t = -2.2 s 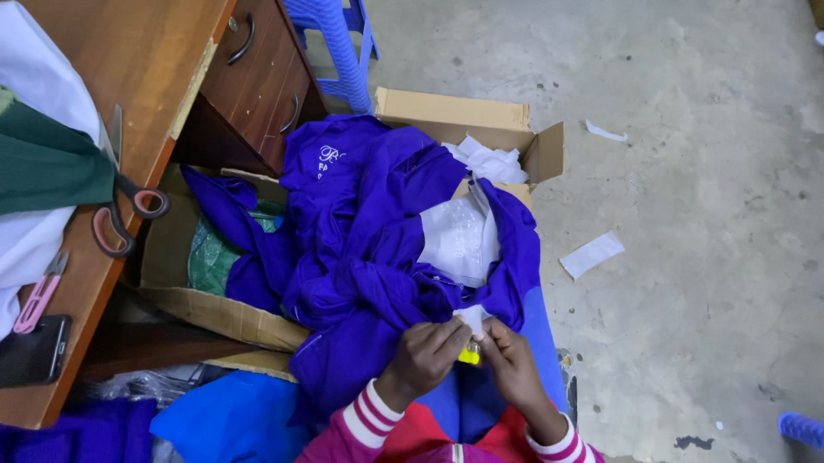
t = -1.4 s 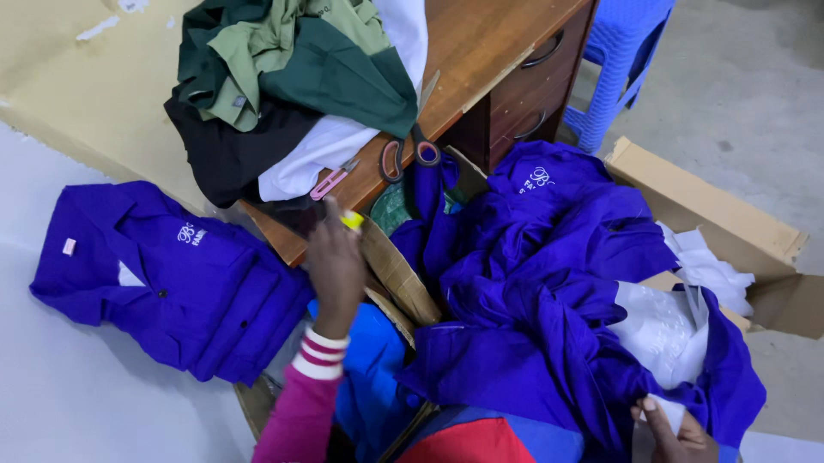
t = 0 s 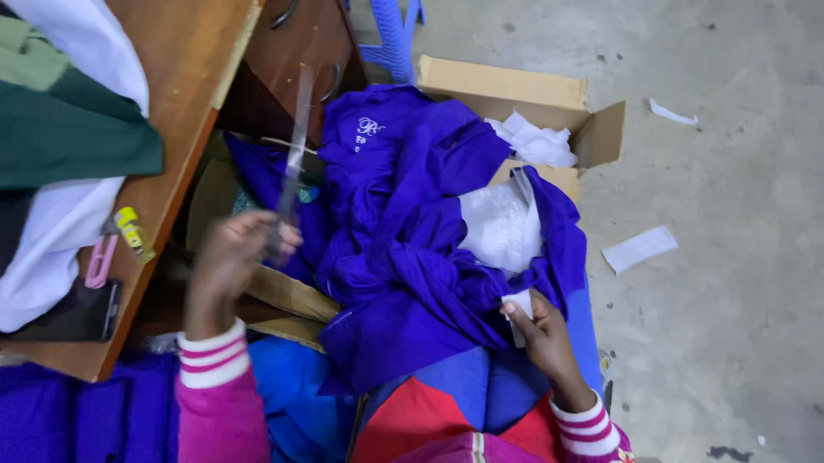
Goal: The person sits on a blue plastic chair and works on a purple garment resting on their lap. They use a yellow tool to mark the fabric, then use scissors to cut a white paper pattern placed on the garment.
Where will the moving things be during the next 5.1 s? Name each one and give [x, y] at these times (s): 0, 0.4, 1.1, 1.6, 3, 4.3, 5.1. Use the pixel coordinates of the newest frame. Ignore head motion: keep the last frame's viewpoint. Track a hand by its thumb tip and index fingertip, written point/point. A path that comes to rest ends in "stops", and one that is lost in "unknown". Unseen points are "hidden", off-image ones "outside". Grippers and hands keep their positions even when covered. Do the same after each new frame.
large black-handled scissors: [291, 180] [479, 342] [444, 332] [441, 359] [491, 311] [529, 283] [476, 310]
purple garment with white backing: [457, 264] [464, 266] [478, 256] [476, 257] [473, 267] stops
small white paper scrap: [518, 313] [530, 316] [535, 317] [538, 319] [579, 315] hidden [578, 295]
left hand: [279, 235]/[286, 232] [456, 391]/[444, 369] [415, 382]/[417, 372] [408, 396]/[406, 388] [478, 369]/[470, 357] [495, 318]/[494, 295] [433, 345]/[439, 321]
right hand: [509, 313]/[508, 318] [527, 311]/[524, 326] [535, 317]/[526, 328] [540, 318]/[528, 326] [578, 336]/[551, 324] [525, 332]/[522, 328] [573, 301]/[571, 317]

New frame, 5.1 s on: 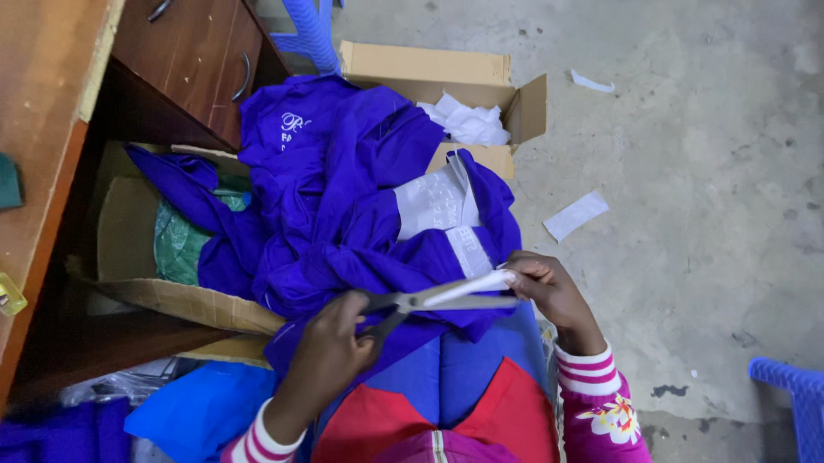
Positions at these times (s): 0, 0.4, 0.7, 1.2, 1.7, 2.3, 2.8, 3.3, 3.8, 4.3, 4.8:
large black-handled scissors: [412, 302] [401, 300] [421, 299] [427, 316] [426, 315] [384, 307] [456, 333] [444, 336] [377, 341] [379, 312] [398, 362]
purple garment with white backing: [399, 257] [407, 253] [410, 251] [410, 257] [409, 258] [407, 258] [401, 265] [403, 267] [391, 256] [379, 260] [377, 258]
small white paper scrap: [507, 274] [515, 265] [527, 302] [520, 335] [530, 318] hidden hidden hidden hidden hidden hidden
left hand: [371, 345]/[375, 319] [350, 345]/[353, 329] [382, 347]/[380, 330] [388, 360]/[385, 334] [391, 362]/[385, 327] [373, 364]/[362, 343] [456, 404]/[466, 384] [453, 401]/[452, 385] [418, 402]/[409, 372] [401, 367]/[396, 355] [406, 435]/[410, 421]
right hand: [503, 281]/[503, 297] [498, 288]/[492, 292] [501, 312]/[497, 302] [503, 329]/[498, 323] [507, 324]/[503, 318] [512, 275]/[507, 285] [503, 270]/[498, 283] [475, 303]/[487, 314] [406, 276]/[405, 289] [403, 269]/[408, 291] [402, 254]/[406, 267]

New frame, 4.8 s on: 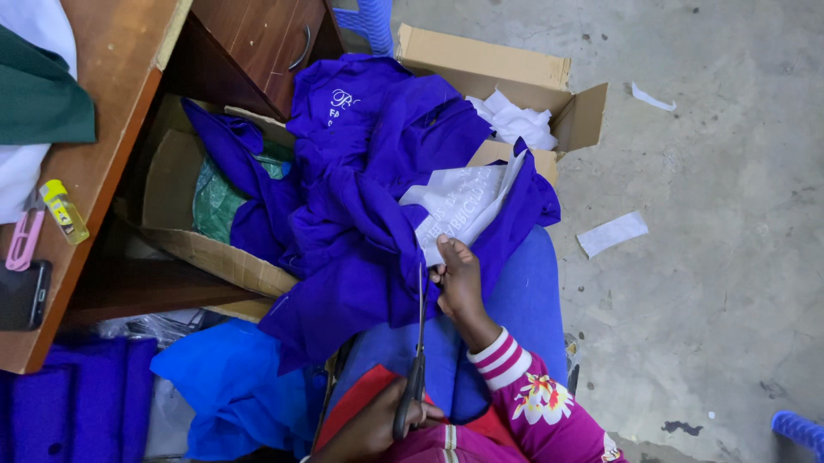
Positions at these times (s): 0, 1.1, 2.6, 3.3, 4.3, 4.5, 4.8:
large black-handled scissors: [420, 350] [358, 203] [380, 237] [407, 245] [424, 270] [422, 266] [426, 256]
purple garment with white backing: [415, 244] [433, 245] [423, 239] [437, 291] [442, 272] [440, 269] [448, 268]
left hand: [420, 423]/[424, 410] [401, 258]/[385, 245] [404, 281]/[395, 269] [409, 293]/[394, 279] [429, 325]/[409, 313] [428, 320]/[407, 307] [424, 308]/[405, 299]
right hand: [441, 244]/[443, 258] [422, 275]/[425, 292] [439, 304]/[458, 277] [443, 405]/[471, 405] [503, 301]/[514, 289] [489, 286]/[489, 277] [527, 274]/[516, 261]

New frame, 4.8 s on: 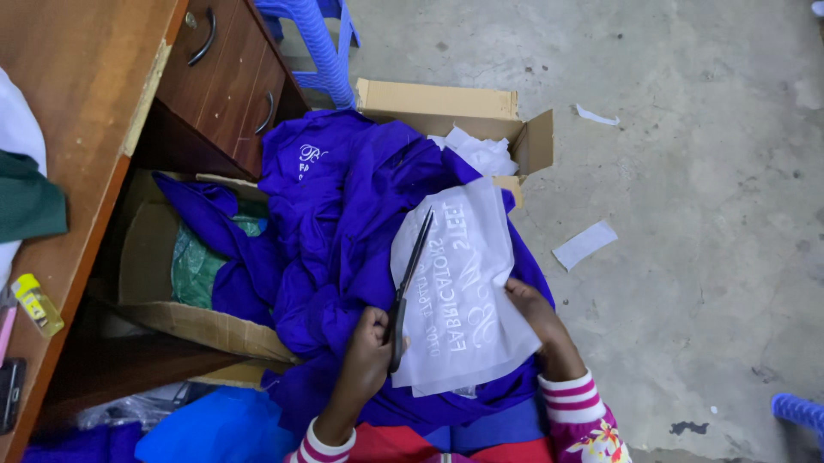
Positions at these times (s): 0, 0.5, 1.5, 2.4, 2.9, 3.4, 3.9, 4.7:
large black-handled scissors: [403, 293] [514, 237] [506, 278] [487, 276] [467, 260] [418, 267] [445, 265] [442, 167]
purple garment with white backing: [425, 302] [435, 298] [432, 309] [419, 271] [425, 270] [433, 307] [443, 314] [452, 300]
narrow white paper strip: hidden hidden [546, 289] [496, 140] [478, 150] [478, 150] hidden hidden
left hand: [408, 344]/[388, 338] [497, 291]/[481, 277] [493, 322]/[483, 313] [487, 320]/[472, 313] [487, 301]/[470, 294] [412, 314]/[398, 309] [461, 330]/[436, 317] [446, 217]/[429, 201]
right hand: [499, 296]/[489, 285] [498, 314]/[495, 302] [551, 301]/[545, 301] [486, 152]/[496, 133] [494, 165]/[494, 165] [493, 334]/[513, 307] [438, 400]/[461, 357] [487, 375]/[472, 363]

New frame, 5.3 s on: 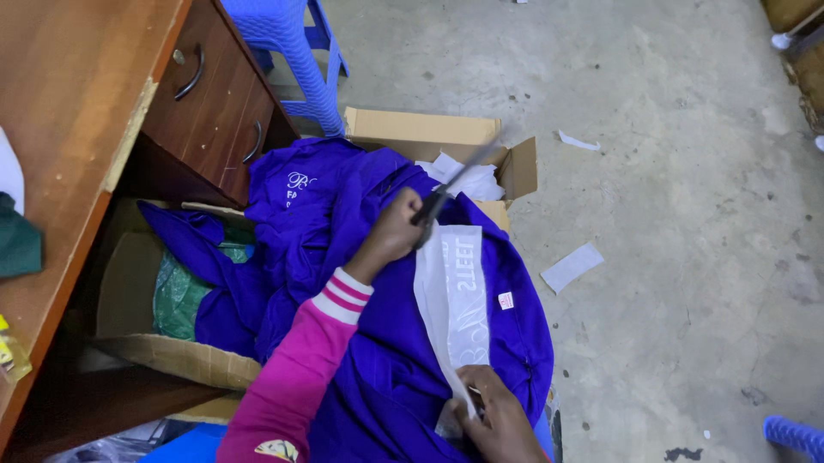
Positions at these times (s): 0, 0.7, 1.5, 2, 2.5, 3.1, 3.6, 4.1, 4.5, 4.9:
large black-handled scissors: [444, 190] [474, 184] outside [407, 437] [418, 391] [419, 350] [417, 305] [366, 206] [407, 233] [402, 230]
purple garment with white backing: [438, 328] [434, 341] [411, 352] [406, 356] [413, 344] [419, 336] [421, 339] [428, 337] [436, 314] [424, 285]
long white paper strip: [438, 315] [456, 341] [438, 309] [436, 323] [441, 323] [442, 319] [441, 318] [444, 322] [454, 194] [467, 170]
left hand: [430, 237]/[420, 219] [459, 223]/[440, 207] outside outside [425, 455]/[435, 461] [423, 395]/[430, 410] [418, 339]/[430, 356] [393, 238]/[398, 244] [418, 258]/[403, 255] [412, 267]/[398, 259]
right hand: [455, 406]/[455, 394] [456, 406]/[442, 388] [438, 364]/[430, 361] [430, 383]/[421, 377] [432, 395]/[426, 400] [439, 397]/[438, 399] [435, 402]/[423, 392] [443, 396]/[426, 401] [488, 235]/[489, 240] [472, 184]/[468, 195]

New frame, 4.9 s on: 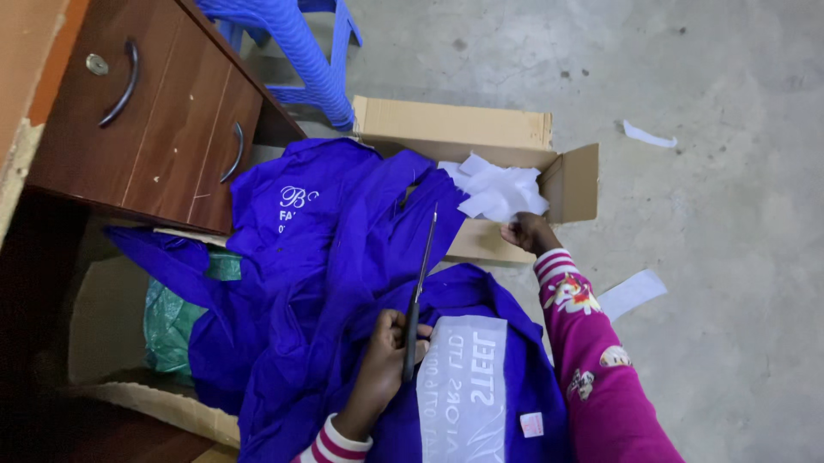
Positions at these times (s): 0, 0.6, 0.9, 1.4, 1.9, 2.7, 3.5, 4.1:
large black-handled scissors: [417, 296] [460, 270] [432, 288] outside outside [444, 437] outside outside
purple garment with white backing: [444, 379] [451, 416] outside outside outside outside outside outside
left hand: [429, 352]/[410, 336] [452, 332]/[437, 316] [392, 333]/[387, 324] outside outside outside outside outside
right hand: [513, 211]/[507, 223] outside outside outside outside outside outside outside

